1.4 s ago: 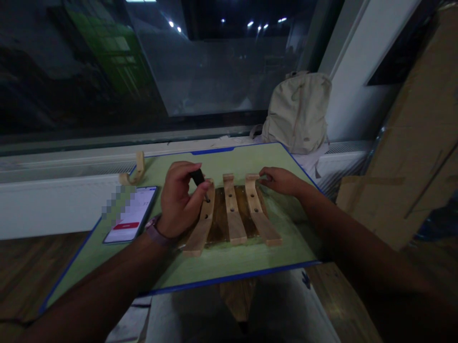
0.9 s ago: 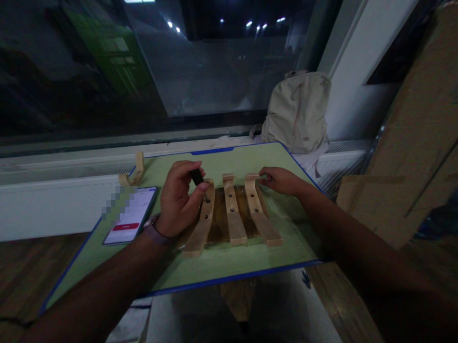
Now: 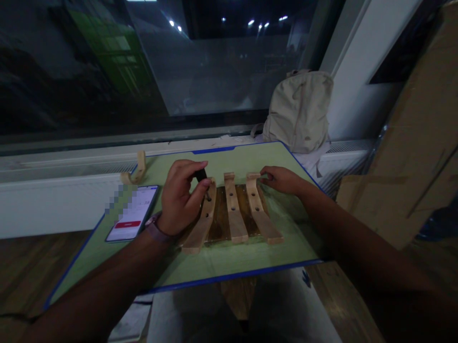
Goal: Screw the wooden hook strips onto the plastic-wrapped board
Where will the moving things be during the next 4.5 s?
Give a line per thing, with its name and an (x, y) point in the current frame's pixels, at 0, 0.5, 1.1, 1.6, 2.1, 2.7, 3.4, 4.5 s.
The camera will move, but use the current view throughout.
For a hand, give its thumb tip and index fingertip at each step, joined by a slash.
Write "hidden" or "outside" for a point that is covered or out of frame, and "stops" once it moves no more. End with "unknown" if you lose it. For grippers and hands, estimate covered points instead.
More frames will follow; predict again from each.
black-handled screwdriver: (203, 179) (196, 177) (199, 175) (200, 171) (198, 170) (199, 173) (200, 177) (197, 177)
left hand: (208, 182)/(206, 165) (198, 174)/(192, 155) (202, 175)/(197, 153) (207, 174)/(205, 155) (206, 173)/(203, 153) (210, 176)/(205, 155) (207, 176)/(198, 159) (194, 176)/(185, 163)
right hand: (261, 181)/(259, 177) (260, 181)/(259, 177) (264, 174)/(263, 172) (221, 286)/(177, 254) (225, 310)/(186, 277) (267, 164)/(260, 151) (250, 190)/(245, 190) (248, 189)/(237, 190)

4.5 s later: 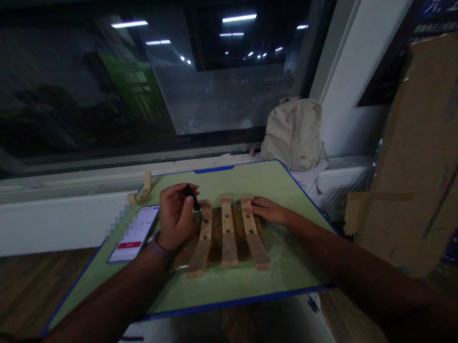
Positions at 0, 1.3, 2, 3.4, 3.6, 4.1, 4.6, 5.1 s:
left hand: (192, 199)/(184, 187) (198, 205)/(194, 182) (202, 202)/(196, 180) (199, 202)/(191, 182) (199, 199)/(195, 183) (203, 204)/(192, 190) (199, 201)/(199, 188) (205, 203)/(198, 187)
right hand: (243, 210)/(235, 210) (244, 208)/(243, 214) (243, 209)/(242, 213) (242, 210)/(242, 214) (243, 210)/(244, 215) (243, 210)/(245, 215) (243, 210)/(243, 215) (243, 209)/(247, 216)

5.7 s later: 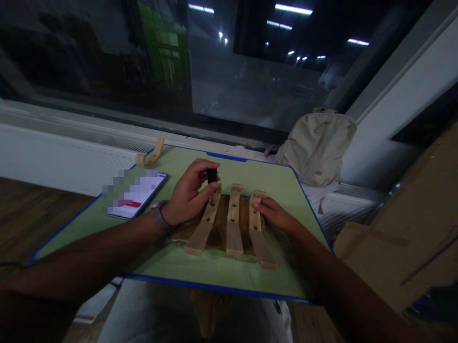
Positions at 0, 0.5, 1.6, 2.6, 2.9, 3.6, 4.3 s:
left hand: (217, 185)/(220, 166) (217, 185)/(223, 159) (217, 187)/(227, 174) (219, 183)/(229, 163) (217, 181)/(230, 163) (224, 187)/(232, 169) (221, 185)/(232, 164)

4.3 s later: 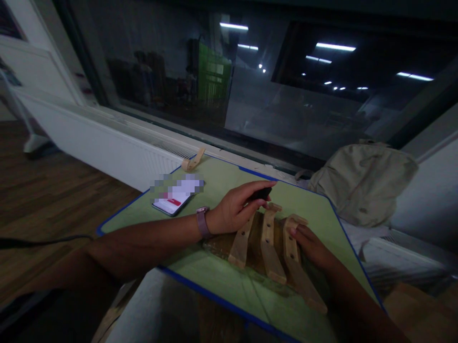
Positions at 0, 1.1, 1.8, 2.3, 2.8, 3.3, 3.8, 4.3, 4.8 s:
left hand: (264, 203)/(278, 184) (263, 204)/(266, 187) (261, 200)/(268, 186) (259, 200)/(264, 188) (259, 198)/(266, 183) (254, 195)/(266, 182) (260, 199)/(265, 185) (260, 199)/(264, 183) (261, 200)/(273, 188)

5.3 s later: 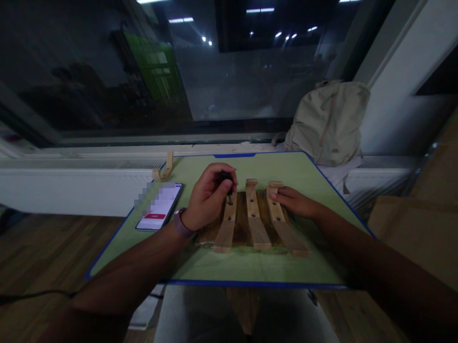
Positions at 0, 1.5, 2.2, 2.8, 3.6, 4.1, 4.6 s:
left hand: (233, 185)/(234, 173) (223, 176)/(223, 168) (227, 180)/(234, 173) (224, 181)/(231, 171) (224, 175)/(229, 162) (235, 187)/(236, 176) (227, 179)/(232, 168)

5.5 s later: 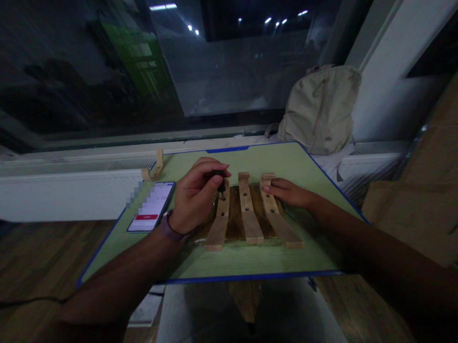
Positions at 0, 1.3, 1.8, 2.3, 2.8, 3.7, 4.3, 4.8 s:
left hand: (223, 180)/(224, 168) (210, 168)/(217, 159) (216, 172)/(226, 155) (227, 185)/(223, 175) (216, 173)/(227, 165) (220, 174)/(225, 163) (217, 175)/(227, 166) (210, 165)/(217, 156)

